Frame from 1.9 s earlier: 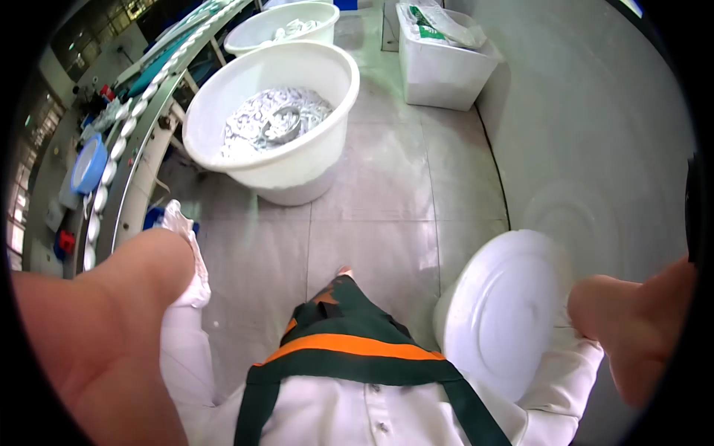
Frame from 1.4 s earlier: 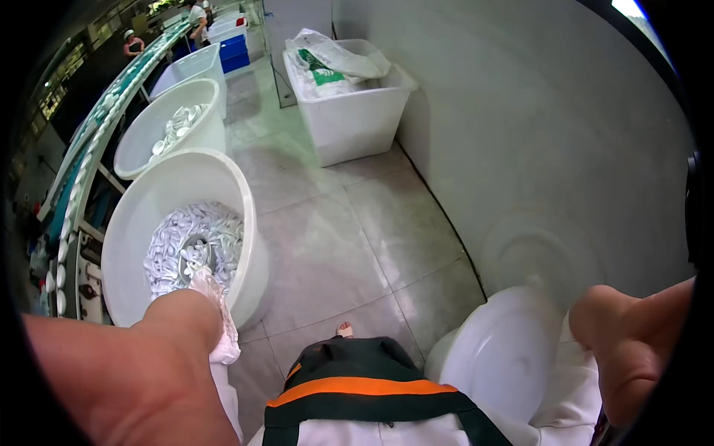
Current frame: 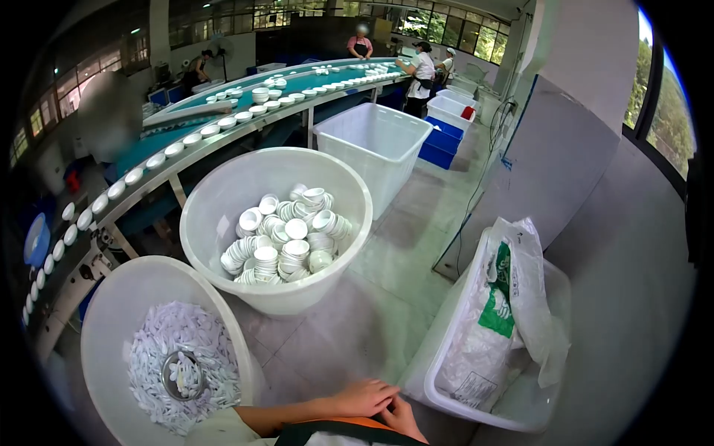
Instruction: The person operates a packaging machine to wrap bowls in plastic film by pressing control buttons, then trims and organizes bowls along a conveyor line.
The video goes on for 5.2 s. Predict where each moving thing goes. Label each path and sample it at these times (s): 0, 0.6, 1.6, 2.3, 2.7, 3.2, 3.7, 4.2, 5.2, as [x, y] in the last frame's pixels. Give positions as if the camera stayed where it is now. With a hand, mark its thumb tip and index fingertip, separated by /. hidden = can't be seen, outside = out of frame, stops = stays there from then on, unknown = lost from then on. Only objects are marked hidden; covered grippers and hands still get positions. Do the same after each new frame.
left hand: [389, 401]/[396, 389] [429, 239]/[432, 227] [414, 147]/[413, 143] [359, 126]/[354, 122] [310, 97]/[305, 94] [316, 97]/[313, 97] [324, 91]/[322, 90] [334, 81]/[331, 78] [343, 76]/[340, 73]
right hand: [378, 404]/[380, 395] [429, 242]/[427, 238] [411, 155]/[410, 156] [362, 117]/[358, 116] [327, 91]/[326, 91] [333, 90]/[334, 92] [341, 85]/[341, 86] [345, 84]/[344, 84] [348, 74]/[346, 75]

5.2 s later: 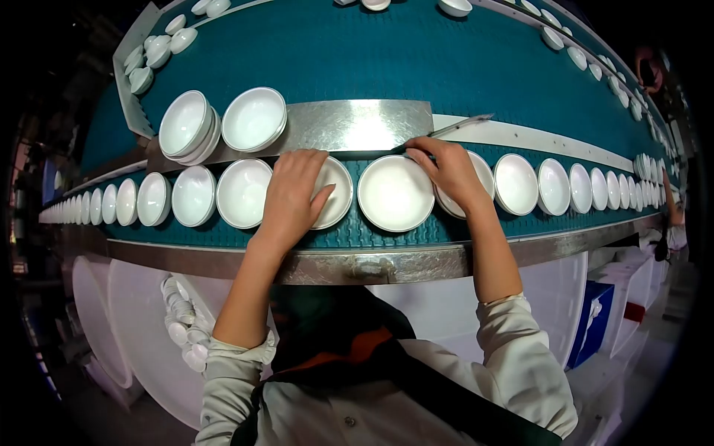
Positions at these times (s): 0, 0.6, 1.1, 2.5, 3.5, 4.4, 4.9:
left hand: [327, 187]/[327, 156] [372, 171]/[376, 150] [424, 162]/[408, 142] [556, 163]/[559, 150] [615, 176]/[617, 165] [635, 185]/[635, 172] [644, 186]/[645, 173]
right hand: [415, 154]/[415, 148] [489, 155]/[485, 144] [533, 159]/[529, 148] [601, 161]/[598, 157] [625, 164]/[622, 164] [638, 169]/[635, 168] [646, 169]/[643, 169]

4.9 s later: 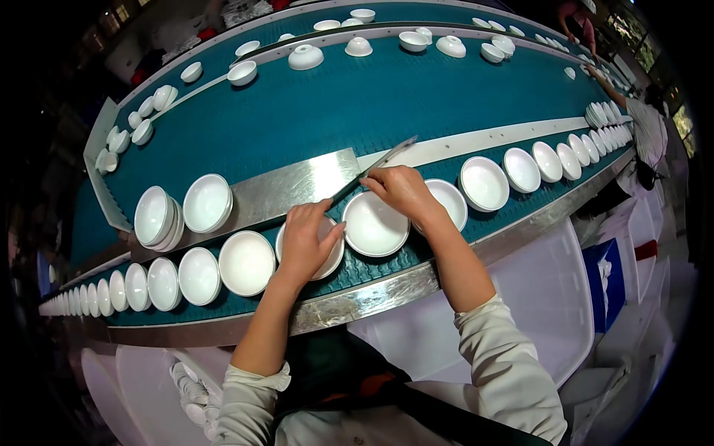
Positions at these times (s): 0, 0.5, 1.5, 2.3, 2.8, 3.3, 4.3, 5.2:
left hand: [336, 227]/[328, 202] [395, 206]/[389, 178] [469, 184]/[464, 161] [511, 161]/[509, 141] [537, 161]/[531, 144] [562, 143]/[557, 128] [578, 137]/[573, 123] [601, 137]/[595, 125]
right hand: [367, 180]/[373, 180] [412, 160]/[413, 161] [494, 131]/[492, 133] [533, 124]/[532, 127] [548, 124]/[543, 124] [563, 142]/[557, 136] [584, 118]/[580, 118] [594, 123]/[591, 125]

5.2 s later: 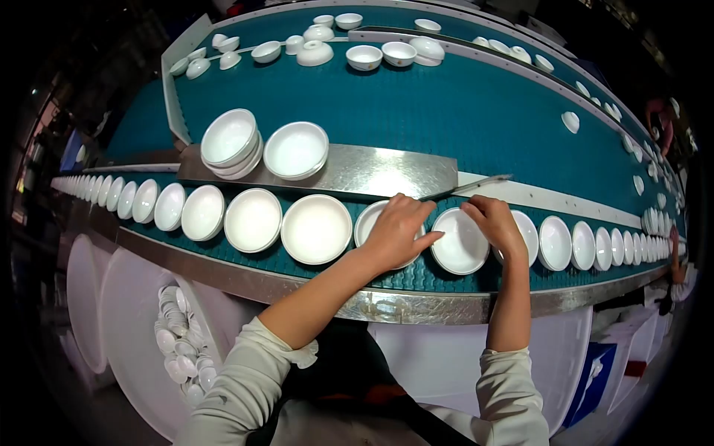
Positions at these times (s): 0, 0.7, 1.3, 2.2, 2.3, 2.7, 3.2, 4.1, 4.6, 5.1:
left hand: [438, 235]/[434, 206] [481, 246]/[479, 220] [521, 241]/[522, 222] [548, 235]/[549, 221] [553, 229]/[555, 215] [583, 237]/[582, 223] [598, 233]/[598, 220] [615, 245]/[616, 230] [630, 244]/[630, 230] [625, 238]/[627, 224]
right hand: [470, 206]/[471, 207] [497, 215]/[496, 214] [538, 208]/[535, 205] [575, 212]/[571, 212] [581, 211]/[577, 210] [589, 216]/[585, 218] [602, 218]/[600, 221] [625, 217]/[622, 217] [630, 223]/[628, 225] [631, 223]/[630, 223]

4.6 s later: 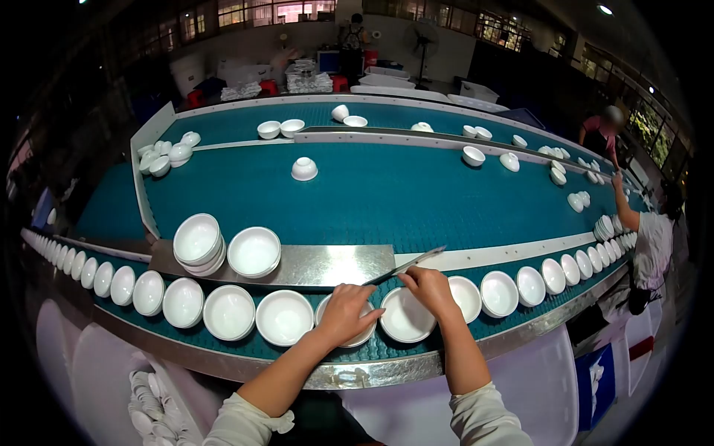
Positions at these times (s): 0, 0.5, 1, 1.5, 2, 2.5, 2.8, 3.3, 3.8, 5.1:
white ceramic bowl: [575, 202] [575, 202] [575, 202] [575, 202] [575, 202] [575, 202] [575, 202] [575, 202] [575, 202] [433, 207]
left hand: [380, 311]/[374, 289] [370, 302]/[367, 281] [359, 308]/[360, 286] [375, 317]/[371, 290] [346, 313]/[343, 291] [316, 302]/[319, 284] [320, 317]/[322, 298] [308, 304]/[308, 287] [299, 301]/[305, 282] [361, 302]/[358, 290]
right hand: [402, 276]/[409, 278] [414, 274]/[420, 274] [407, 269]/[410, 267] [391, 277]/[395, 276] [373, 282]/[382, 284] [369, 278]/[378, 281] [360, 274]/[368, 273] [354, 275]/[362, 279] [356, 275]/[366, 277] [430, 212]/[450, 191]

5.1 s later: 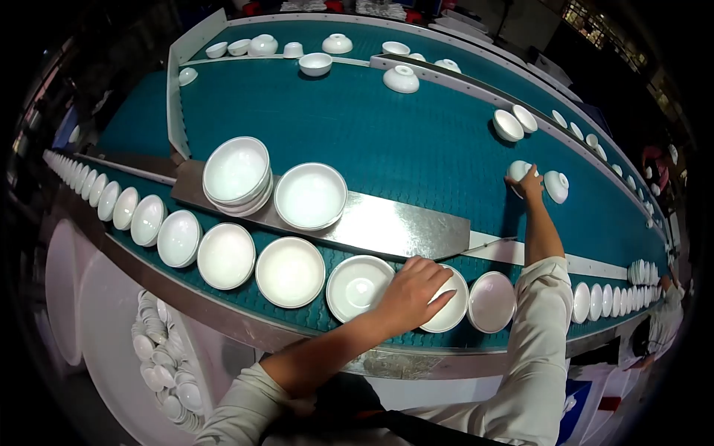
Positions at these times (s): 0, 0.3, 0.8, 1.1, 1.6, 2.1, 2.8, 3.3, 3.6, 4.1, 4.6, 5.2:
white ceramic bowl: [520, 176] [510, 170] [393, 160] [314, 179] [297, 210] [297, 210] hidden hidden hidden hidden hidden hidden
white ceramic bowl: [508, 125] [508, 125] [508, 125] [508, 125] [414, 110] [305, 177] [304, 230] [304, 230] hidden hidden hidden hidden
white ceramic bowl: [524, 118] [524, 118] [524, 118] [524, 118] [524, 118] [524, 118] [374, 105] [279, 186] [269, 196] stops
white ceramic bowl: [556, 186] [556, 186] [556, 186] [556, 186] [556, 186] [556, 186] [556, 186] [556, 186] [354, 161] [377, 167] [336, 215] [305, 214]
left hand: [449, 293]/[450, 274] [473, 289]/[472, 272] [455, 296]/[455, 281] [439, 295]/[438, 284] [429, 305]/[425, 298] [419, 297]/[417, 285] [393, 302]/[398, 300] [386, 298]/[387, 285] [380, 296]/[385, 286] [370, 279]/[366, 274] [355, 277]/[350, 273] [346, 275]/[346, 271]
right hand: [506, 178]/[532, 164] [498, 176]/[524, 158] [421, 142]/[405, 148] [336, 150]/[344, 168] [410, 126]/[416, 118] [321, 200]/[312, 188] [368, 119]/[372, 114] [296, 203]/[289, 193] [314, 162]/[318, 138] [339, 166]/[352, 156] [338, 201]/[344, 202] [364, 216]/[364, 213]

